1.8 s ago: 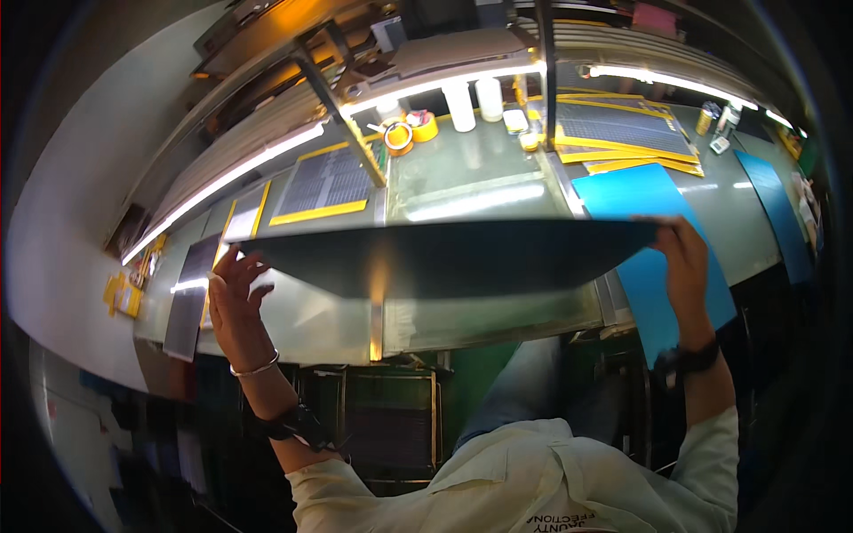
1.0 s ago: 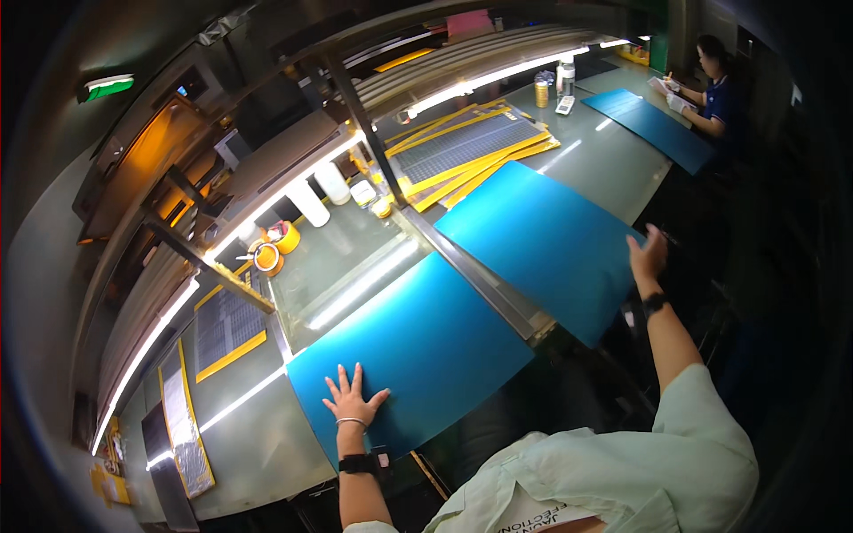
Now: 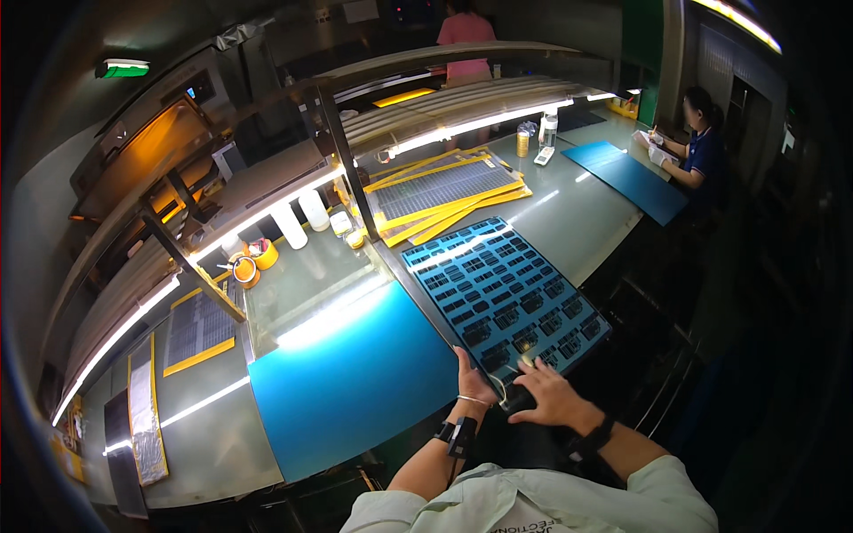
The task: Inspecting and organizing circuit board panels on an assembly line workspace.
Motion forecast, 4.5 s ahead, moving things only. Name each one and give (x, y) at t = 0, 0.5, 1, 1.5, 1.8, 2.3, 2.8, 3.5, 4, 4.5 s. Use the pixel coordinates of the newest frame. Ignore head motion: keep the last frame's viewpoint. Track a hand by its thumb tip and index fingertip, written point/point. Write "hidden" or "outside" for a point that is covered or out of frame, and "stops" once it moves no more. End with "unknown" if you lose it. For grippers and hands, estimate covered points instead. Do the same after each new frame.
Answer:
transparent film with black circuit pattern: (504, 301) (492, 273) (441, 274) (408, 347) (358, 388) (355, 384) (361, 392) (358, 396) (355, 395) (365, 396)
left hand: (455, 346)/(493, 335) (480, 339)/(504, 344) (403, 336)/(442, 334) (313, 375)/(320, 375) (251, 401)/(254, 400) (252, 387)/(254, 387) (265, 386)/(246, 373) (256, 390)/(249, 379) (259, 391)/(253, 378) (267, 387)/(251, 376)
right hand: (515, 417)/(520, 380) (558, 296)/(560, 299) (614, 305)/(612, 293) (543, 352)/(541, 350) (483, 383)/(484, 384) (483, 381)/(489, 382) (495, 383)/(497, 376) (496, 389)/(497, 380) (454, 352)/(433, 338) (411, 302)/(401, 286)

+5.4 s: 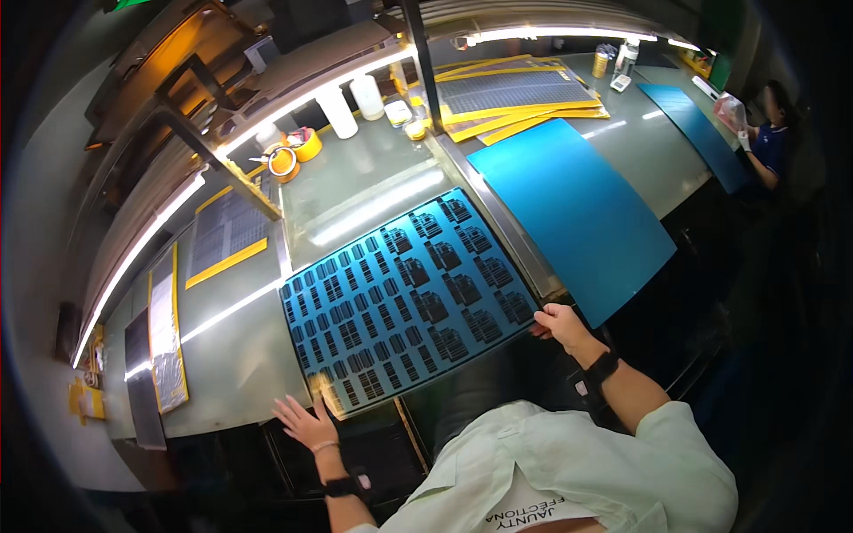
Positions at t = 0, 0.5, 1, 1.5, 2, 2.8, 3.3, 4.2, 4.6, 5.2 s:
blue circuit board panel: (404, 304) (403, 308) (436, 45) outside hidden hidden hidden hidden hidden hidden
blue circuit board panel: (576, 213) (576, 213) (576, 213) (576, 213) (564, 210) (531, 241) (776, 365) (707, 362) (708, 359) (709, 347)
transparent film with black circuit pattern: (404, 304) (403, 309) (437, 44) outside hidden hidden hidden hidden hidden hidden
left hand: (318, 398)/(286, 398) (310, 412)/(324, 413) (258, 256)/(278, 229) (450, 352)/(443, 304) (458, 342)/(441, 299) (430, 314)/(456, 316) (532, 318)/(533, 270) unknown
right hand: (536, 314)/(538, 323) (522, 310)/(510, 307) (625, 172)/(602, 146) outside (641, 226)/(653, 225) (573, 319)/(561, 310) (750, 429)/(747, 425) (694, 396)/(690, 403) (697, 390)/(695, 397) (699, 383)/(700, 385)

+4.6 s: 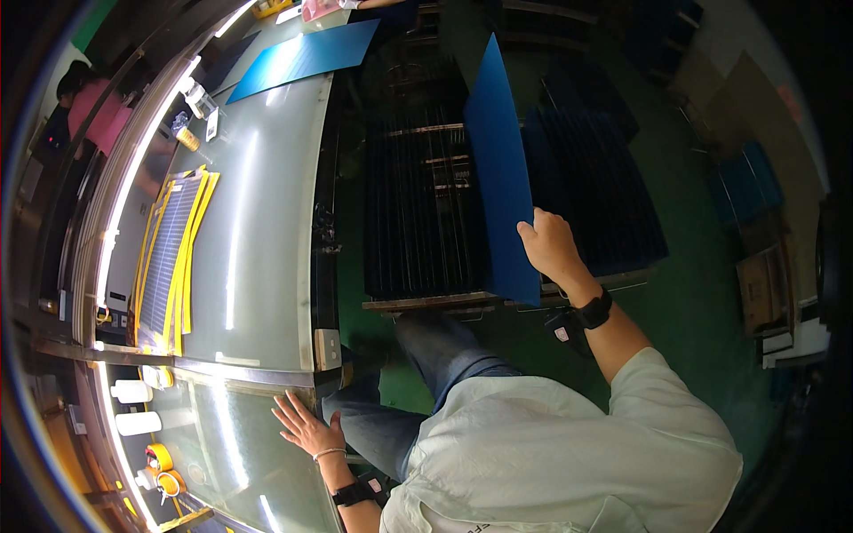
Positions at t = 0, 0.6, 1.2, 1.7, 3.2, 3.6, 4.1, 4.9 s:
blue circuit board panel: (501, 180) (487, 176) (484, 174) (480, 174) hidden hidden hidden hidden
blue circuit board panel: hidden hidden hidden hidden (579, 161) (521, 39) (274, 195) (293, 434)
right hand: (522, 223)/(531, 224) (513, 219)/(521, 212) (508, 210)/(514, 214) (496, 193)/(507, 200) (607, 127)/(608, 126) (606, 90)/(599, 78) (348, 236)/(343, 224) (386, 426)/(388, 428)

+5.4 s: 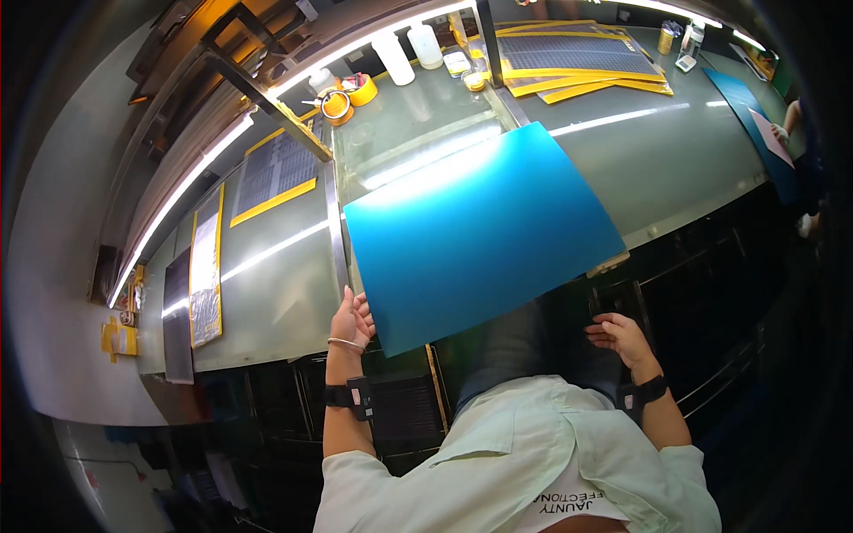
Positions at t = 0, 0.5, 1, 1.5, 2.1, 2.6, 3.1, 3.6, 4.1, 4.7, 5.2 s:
blue circuit board panel: (480, 233) (462, 223) stops
left hand: (346, 289)/(375, 292) (359, 287)/(323, 269) (445, 322)/(447, 277) (444, 391)/(441, 383) (468, 516)/(466, 510) (527, 509)/(531, 502) (453, 459)/(457, 460) (474, 455)/(481, 455) (468, 451)/(473, 448) (480, 454)/(485, 455) (475, 445)/(481, 445)
right hand: (605, 323)/(595, 321) (613, 306)/(604, 304) (592, 274)/(596, 247) (588, 274)/(590, 246) (593, 266)/(588, 237) (612, 254)/(598, 226) (625, 243)/(605, 210) (632, 228)/(616, 193) (622, 240)/(606, 206) stops

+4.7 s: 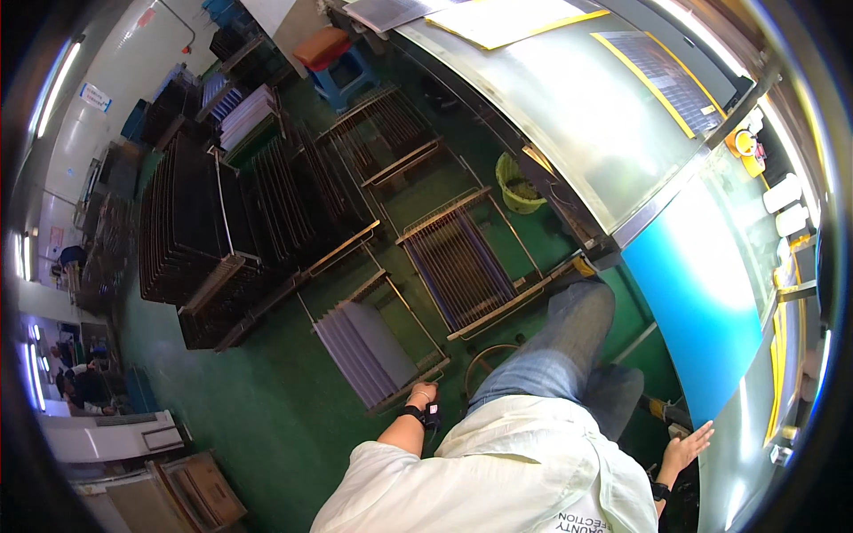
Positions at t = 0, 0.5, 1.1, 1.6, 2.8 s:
left hand: (436, 383)/(434, 386) (441, 371)/(440, 376) (436, 325)/(432, 322) (488, 233)/(482, 230) (662, 266)/(665, 264)
right hand: (684, 442)/(713, 422) (685, 439)/(713, 418) (786, 420)/(778, 411) unknown

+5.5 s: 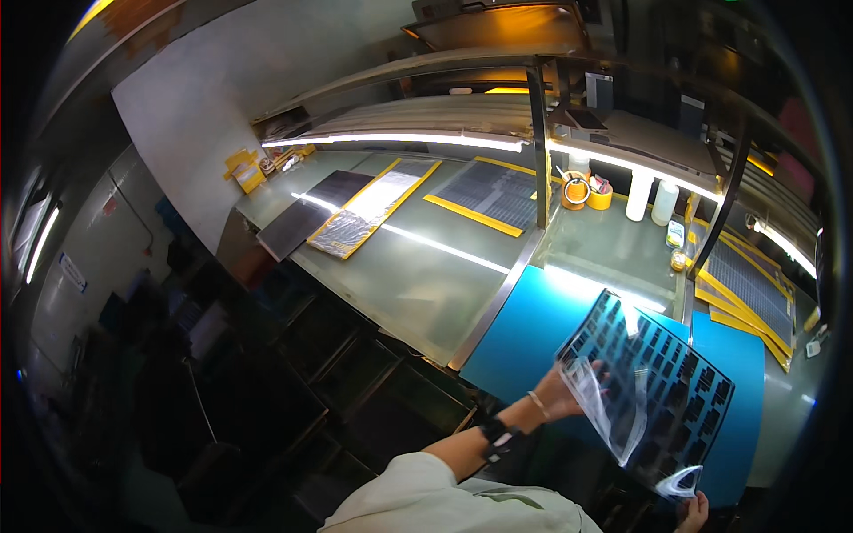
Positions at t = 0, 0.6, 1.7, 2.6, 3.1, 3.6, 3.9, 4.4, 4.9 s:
transparent film with black circuit pattern: (649, 393) (625, 375) (598, 365) (594, 364) (584, 357) (586, 360) (587, 364) (586, 363) (584, 372)
left hand: (573, 354)/(601, 359) (487, 345)/(486, 349) (462, 360)/(460, 363) (462, 358)/(458, 361) (460, 372)/(456, 364) (461, 375)/(449, 365) (455, 375)/(447, 367) (487, 370)/(488, 341) (540, 291)/(529, 266)
right hand: (701, 497)/(702, 490) (675, 476)/(676, 469) (648, 457)/(655, 462) (645, 458)/(652, 462) (652, 461)/(658, 466) (655, 463)/(664, 462) (675, 380)/(679, 359) (681, 343)/(686, 325) (683, 356)/(689, 335)

